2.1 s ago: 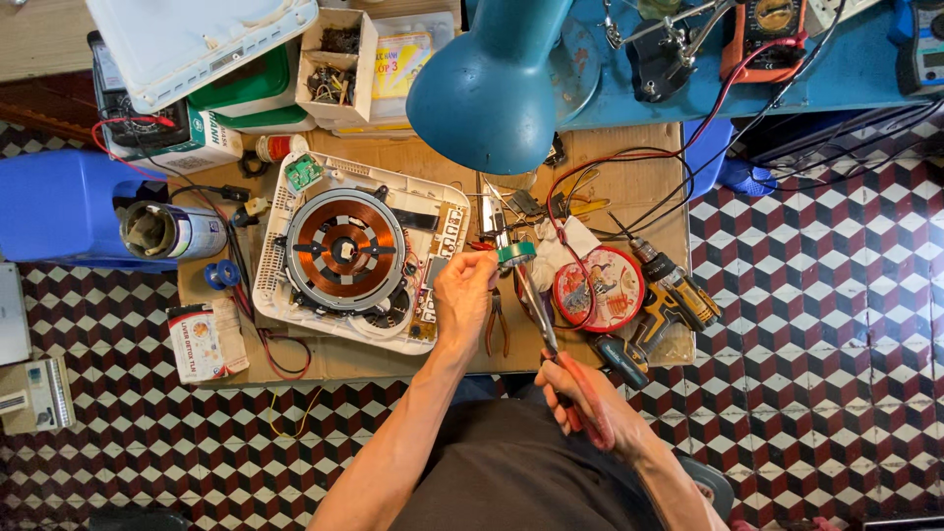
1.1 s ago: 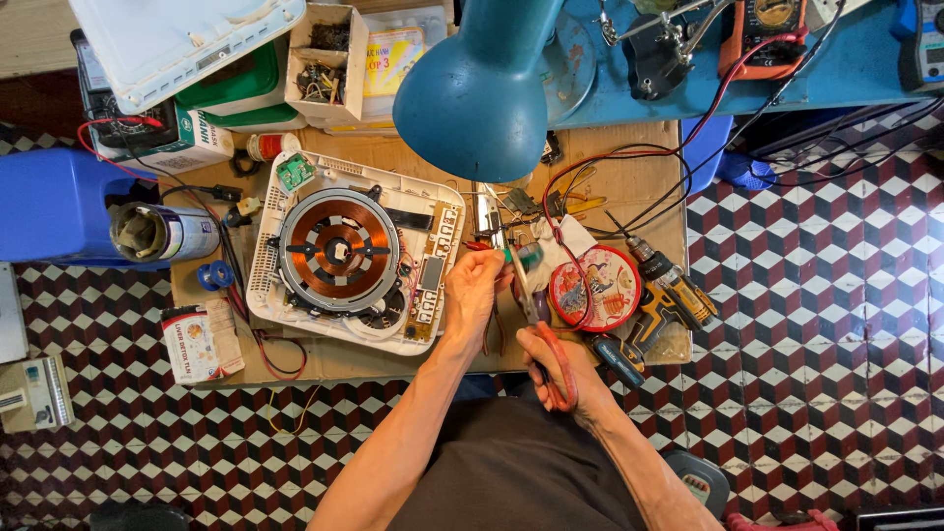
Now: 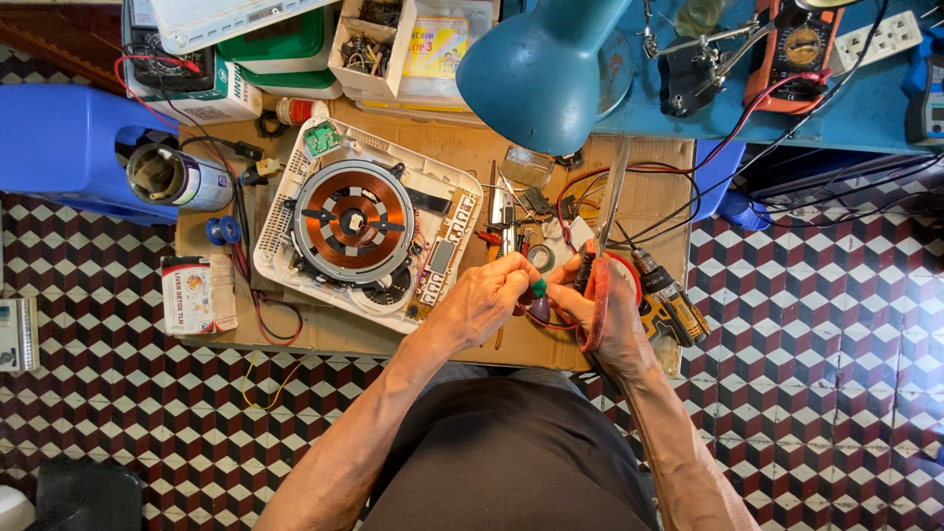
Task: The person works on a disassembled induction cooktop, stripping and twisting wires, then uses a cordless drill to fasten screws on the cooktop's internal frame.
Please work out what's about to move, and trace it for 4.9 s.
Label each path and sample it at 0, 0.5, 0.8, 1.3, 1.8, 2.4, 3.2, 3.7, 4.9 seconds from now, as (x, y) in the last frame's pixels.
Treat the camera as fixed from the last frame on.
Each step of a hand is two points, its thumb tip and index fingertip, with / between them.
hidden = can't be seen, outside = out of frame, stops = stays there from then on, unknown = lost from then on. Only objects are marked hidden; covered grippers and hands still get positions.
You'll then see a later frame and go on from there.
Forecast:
orange-handled scissors: (602, 257) (613, 259) (628, 265) (622, 271) (605, 298) stops
small piece of green tape: (538, 288) (546, 291) (552, 286) (540, 287) (461, 326) (399, 266) (406, 256) (410, 245) (402, 237)
left hand: (522, 280)/(525, 284) (500, 264)/(509, 260) (526, 290)/(542, 290) (528, 287)/(535, 293) (454, 326)/(460, 331) (390, 264)/(397, 270) (398, 254)/(406, 260) (411, 251)/(411, 252) (412, 252)/(399, 239)
right hand: (553, 288)/(562, 274) (560, 295)/(574, 289) (570, 290)/(585, 279) (574, 298)/(583, 295) (581, 317)/(623, 322) (442, 278)/(441, 281) (415, 252)/(418, 258) (424, 256)/(421, 265) (425, 251)/(419, 260)

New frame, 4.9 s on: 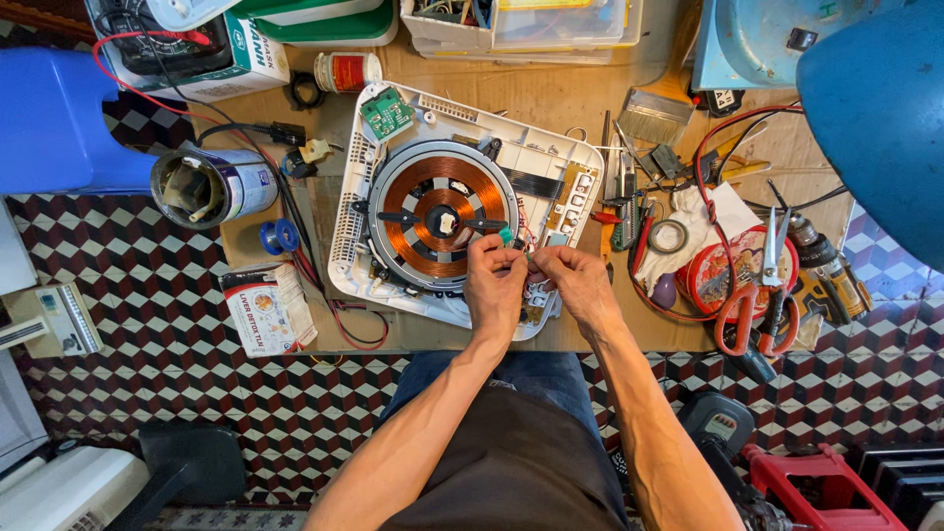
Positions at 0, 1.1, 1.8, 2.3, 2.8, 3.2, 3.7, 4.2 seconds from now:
small piece of green tape: (506, 236) (510, 232) (522, 254) (527, 257) (528, 257) (528, 259) (527, 255) (533, 260)
left hand: (525, 258)/(501, 238) (531, 261)/(507, 237) (515, 253)/(519, 254) (516, 254)/(522, 260) stops

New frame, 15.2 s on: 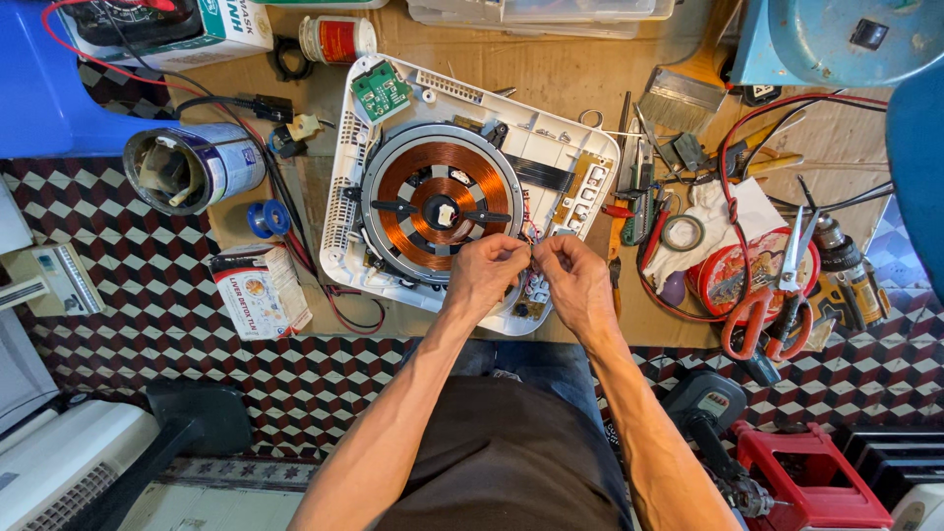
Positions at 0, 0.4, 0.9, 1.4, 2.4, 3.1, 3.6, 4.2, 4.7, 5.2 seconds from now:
right hand: (539, 252)/(539, 256) (538, 252)/(541, 254) (554, 254)/(544, 253) (524, 285)/(534, 255) (537, 261)/(545, 256) (526, 258)/(540, 258) (530, 266)/(537, 260) (545, 254)/(537, 255) stops

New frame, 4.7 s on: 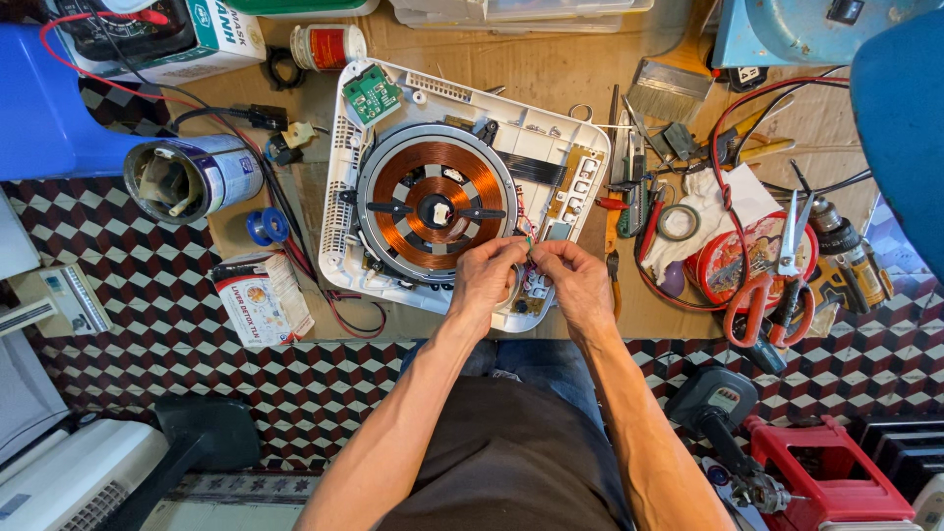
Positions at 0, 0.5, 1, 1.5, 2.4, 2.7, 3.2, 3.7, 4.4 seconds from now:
thin red and white wires: (527, 227) (526, 229) (526, 229) (524, 227) (523, 228) (524, 231) (530, 235) (524, 248) (524, 252)
left hand: (524, 249)/(527, 244) (526, 247)/(530, 245) (525, 246)/(527, 249) (530, 242)/(527, 242) (523, 243)/(529, 248) (530, 248)/(527, 247) (534, 252)/(533, 249) (518, 244)/(522, 247) (501, 239)/(517, 251)
right hand: (536, 256)/(533, 253) (536, 256)/(541, 256) (533, 258)/(541, 251) (531, 258)/(540, 251) (526, 260)/(532, 254) (542, 273)/(545, 261) (599, 321)/(604, 310) (593, 331)/(598, 321) (577, 315)/(580, 306)

